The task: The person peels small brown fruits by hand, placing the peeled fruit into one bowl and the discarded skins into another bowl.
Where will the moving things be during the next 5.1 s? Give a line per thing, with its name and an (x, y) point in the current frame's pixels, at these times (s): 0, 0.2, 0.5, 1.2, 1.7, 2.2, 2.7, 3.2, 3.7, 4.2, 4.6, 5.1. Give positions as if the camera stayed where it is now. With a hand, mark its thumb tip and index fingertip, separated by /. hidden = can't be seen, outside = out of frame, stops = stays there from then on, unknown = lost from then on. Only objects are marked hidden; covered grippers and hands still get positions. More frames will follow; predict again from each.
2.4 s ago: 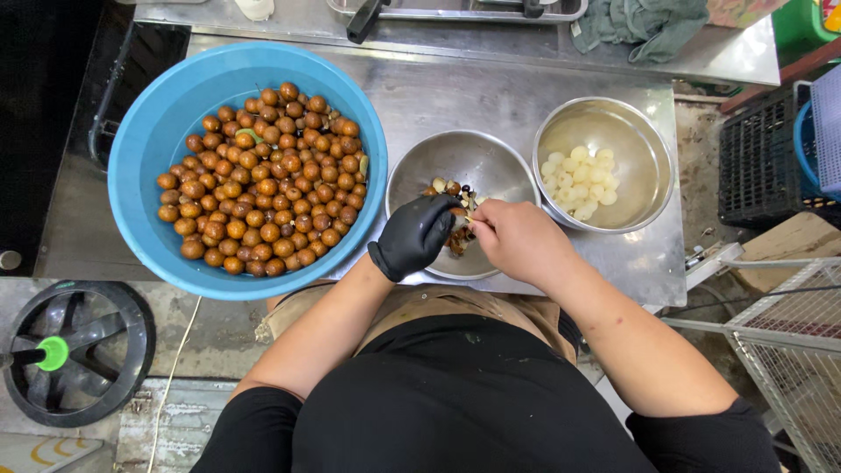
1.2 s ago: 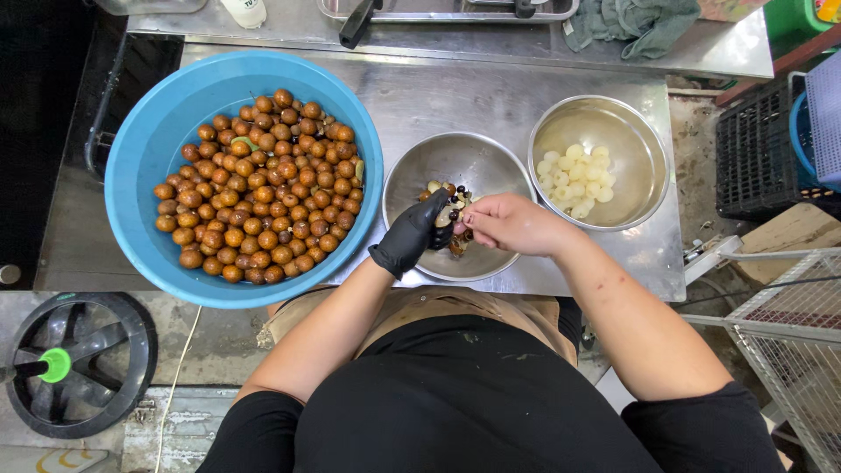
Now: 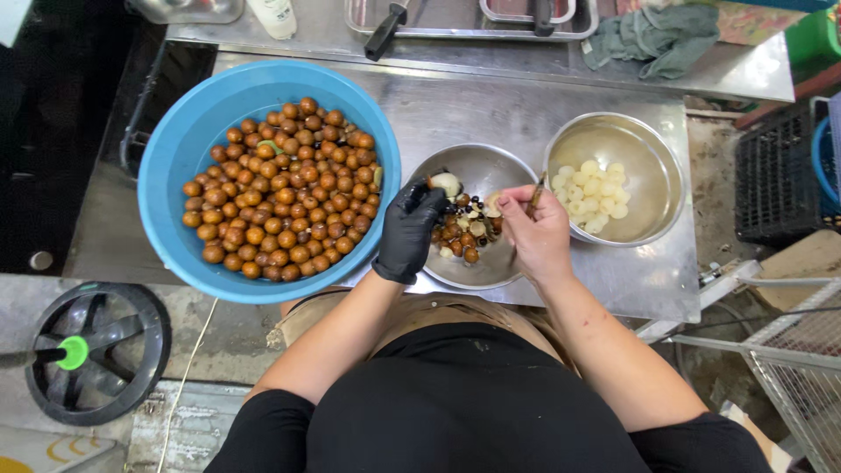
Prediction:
thin wooden-handled pitting knife: (536, 196) (520, 208) (535, 211) (623, 220) (489, 239) (500, 223) (485, 224) (586, 251) (492, 213) (483, 214) stops
small brown longan fruit: (444, 185) (477, 210) (491, 216) hidden hidden hidden hidden hidden hidden hidden hidden hidden
small brown longan fruit: hidden hidden hidden hidden (386, 185) (462, 209) (463, 209) (454, 209) (450, 199) (462, 202) stops
left hand: (442, 197)/(448, 183) (470, 228)/(472, 200) (485, 245)/(482, 214) (197, 256)/(177, 249) (382, 202)/(383, 162) (450, 209)/(474, 191) (449, 210)/(471, 196) (444, 205)/(460, 199) (447, 205)/(464, 180) (457, 215)/(467, 184) (454, 210)/(463, 176) (457, 211)/(464, 178)
right hand: (501, 201)/(499, 195) (496, 214)/(494, 191) (504, 223)/(502, 207) (609, 185)/(608, 173) (493, 248)/(473, 228) (505, 233)/(478, 187) (501, 237)/(463, 202) (488, 226)/(464, 195) (497, 231)/(495, 209) (492, 223)/(482, 212) (497, 225)/(489, 214) (486, 221)/(480, 212)

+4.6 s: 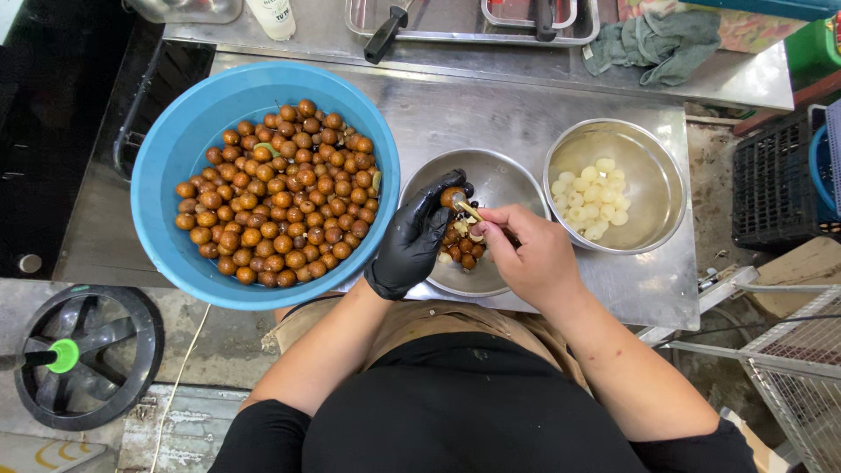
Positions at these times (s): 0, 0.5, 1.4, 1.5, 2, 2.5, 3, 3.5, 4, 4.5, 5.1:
thin wooden-handled pitting knife: (478, 215) (473, 215) (476, 226) (476, 228) (473, 230) (466, 235) (466, 240) (481, 220) (495, 218) (507, 228) (511, 219)
small brown longan fruit: (452, 198) (453, 199) (456, 221) (455, 222) (454, 229) (450, 234) (454, 238) (451, 216) (464, 213) (456, 213) (453, 212)
left hand: (448, 211)/(457, 177) (450, 212)/(457, 178) (441, 213)/(461, 211) (443, 217)/(458, 207) (445, 207)/(463, 221) (444, 212)/(456, 237) (451, 223)/(448, 239) (445, 208)/(452, 209) (462, 225)/(468, 195) (455, 220)/(461, 192) (454, 222)/(460, 198)
right hand: (490, 226)/(482, 214) (479, 222)/(473, 213) (476, 235)/(484, 231) (477, 236)/(482, 230) (476, 239)/(481, 235) (469, 246)/(473, 239) (473, 238)/(477, 243) (480, 230)/(477, 243) (471, 225)/(472, 208) (491, 205)/(484, 200) (488, 220)/(489, 210)

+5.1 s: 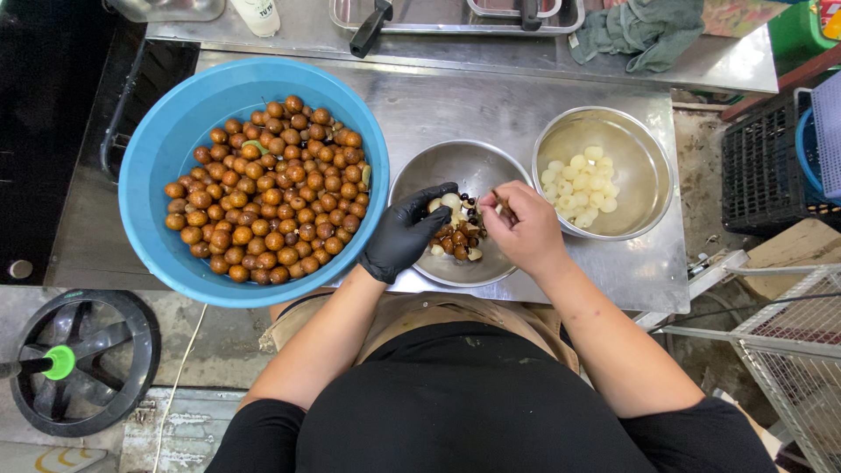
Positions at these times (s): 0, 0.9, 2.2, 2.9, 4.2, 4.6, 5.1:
thin wooden-handled pitting knife: (505, 210) (492, 232) (462, 228) (484, 212) (501, 173) (464, 214) (463, 213)
small brown longan fruit: (447, 205) (469, 229) hidden hidden hidden hidden hidden
small brown longan fruit: hidden hidden (372, 173) (438, 198) (433, 214) (438, 194) (447, 200)
left hand: (448, 215)/(454, 190) (455, 217)/(471, 217) (352, 177)/(369, 151) (427, 197)/(447, 182) (434, 211)/(443, 201) (433, 206)/(441, 178) (442, 214)/(446, 184)
right hand: (481, 212)/(482, 202) (475, 235)/(476, 224) (471, 243)/(453, 214) (490, 213)/(479, 184) (501, 193)/(484, 179) (473, 222)/(467, 214) (467, 220)/(459, 212)

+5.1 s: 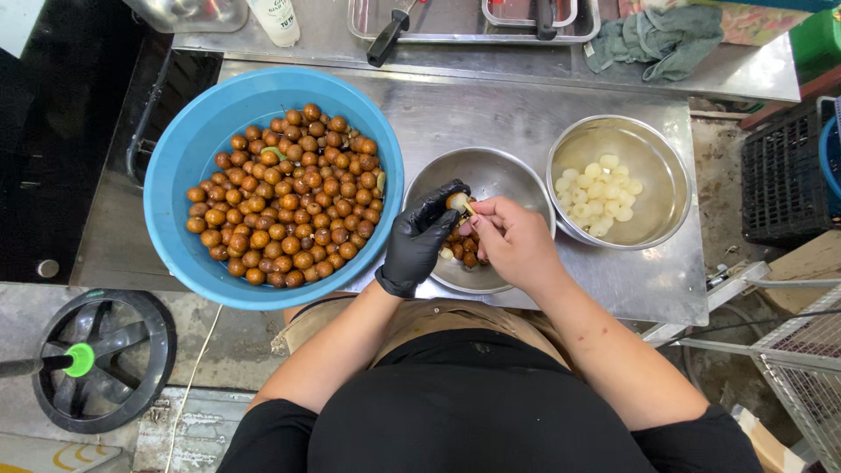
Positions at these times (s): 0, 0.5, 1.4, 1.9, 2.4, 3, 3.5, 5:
thin wooden-handled pitting knife: (473, 214) (472, 214) (473, 229) (473, 233) hidden hidden (525, 260) (499, 206)
small brown longan fruit: (457, 202) (459, 208) (460, 226) (458, 231) (452, 239) (454, 221) (455, 219) (469, 211)
left hand: (452, 216)/(456, 186) (457, 212)/(463, 192) (451, 220)/(462, 213) (446, 217)/(465, 237) (444, 226)/(447, 235) (439, 204)/(460, 223) (439, 201)/(462, 226) (447, 207)/(456, 191)
right hand: (476, 221)/(469, 213) (476, 225)/(481, 218) (478, 237)/(489, 236) (474, 240)/(487, 240) (468, 246)/(473, 256) (465, 233)/(460, 250) (472, 227)/(466, 246) (482, 216)/(482, 209)

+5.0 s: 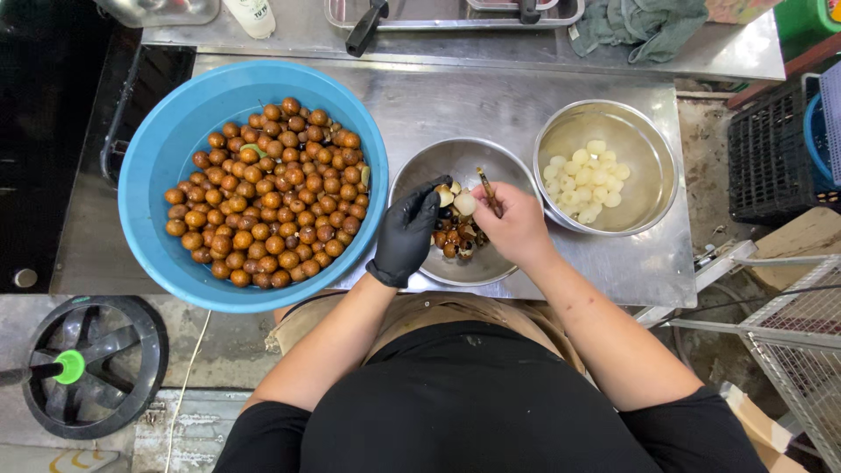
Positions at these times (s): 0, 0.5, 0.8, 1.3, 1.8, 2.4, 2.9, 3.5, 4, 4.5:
thin wooden-handled pitting knife: (490, 194) (502, 217) (514, 222) (536, 233) (561, 244) (356, 429) outside (521, 263) (532, 279) (570, 268)
left hand: (438, 199)/(446, 182) (466, 213)/(461, 189) (459, 209)/(457, 185) (246, 277)/(191, 213) (241, 194)/(212, 160) (166, 195)/(159, 171) (173, 193)/(170, 168) (235, 176)/(209, 135) (300, 228)/(314, 204) (252, 168)/(256, 160)
right hand: (474, 206)/(473, 199) (476, 202)/(470, 194) (514, 188)/(505, 184) (641, 192)/(634, 185) (539, 215)/(527, 200) (394, 308)/(370, 365) outside (533, 198)/(530, 236) (557, 224)/(547, 256) (604, 219)/(588, 261)

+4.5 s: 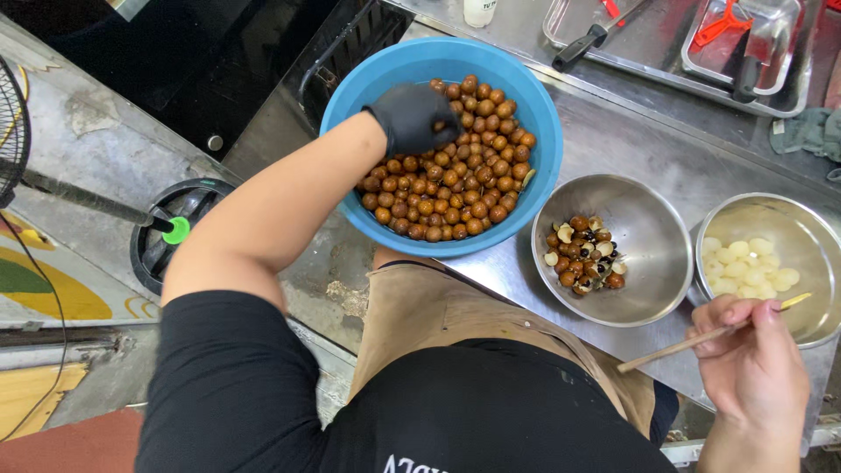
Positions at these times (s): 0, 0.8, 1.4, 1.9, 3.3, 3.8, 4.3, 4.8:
thin wooden-handled pitting knife: (710, 336) (692, 334) (667, 327) (632, 295) (686, 312) (617, 253) (604, 247) (610, 245)
small brown longan fruit: hidden hidden hidden (524, 116) (588, 229) (587, 232) (591, 224) (589, 221)
left hand: (450, 137)/(453, 133) (486, 172)/(499, 157) (513, 147)/(515, 128) (532, 125)/(528, 115) (578, 229)/(591, 221) (578, 236)/(595, 219) (583, 238)/(596, 209) (579, 234)/(595, 206)
right hand: (769, 304)/(734, 336) (704, 304)/(671, 289) (682, 304)/(642, 290) (637, 303)/(628, 278) (617, 254)/(611, 217) (616, 265)/(619, 248) (605, 259)/(597, 251) (614, 259)/(610, 246)

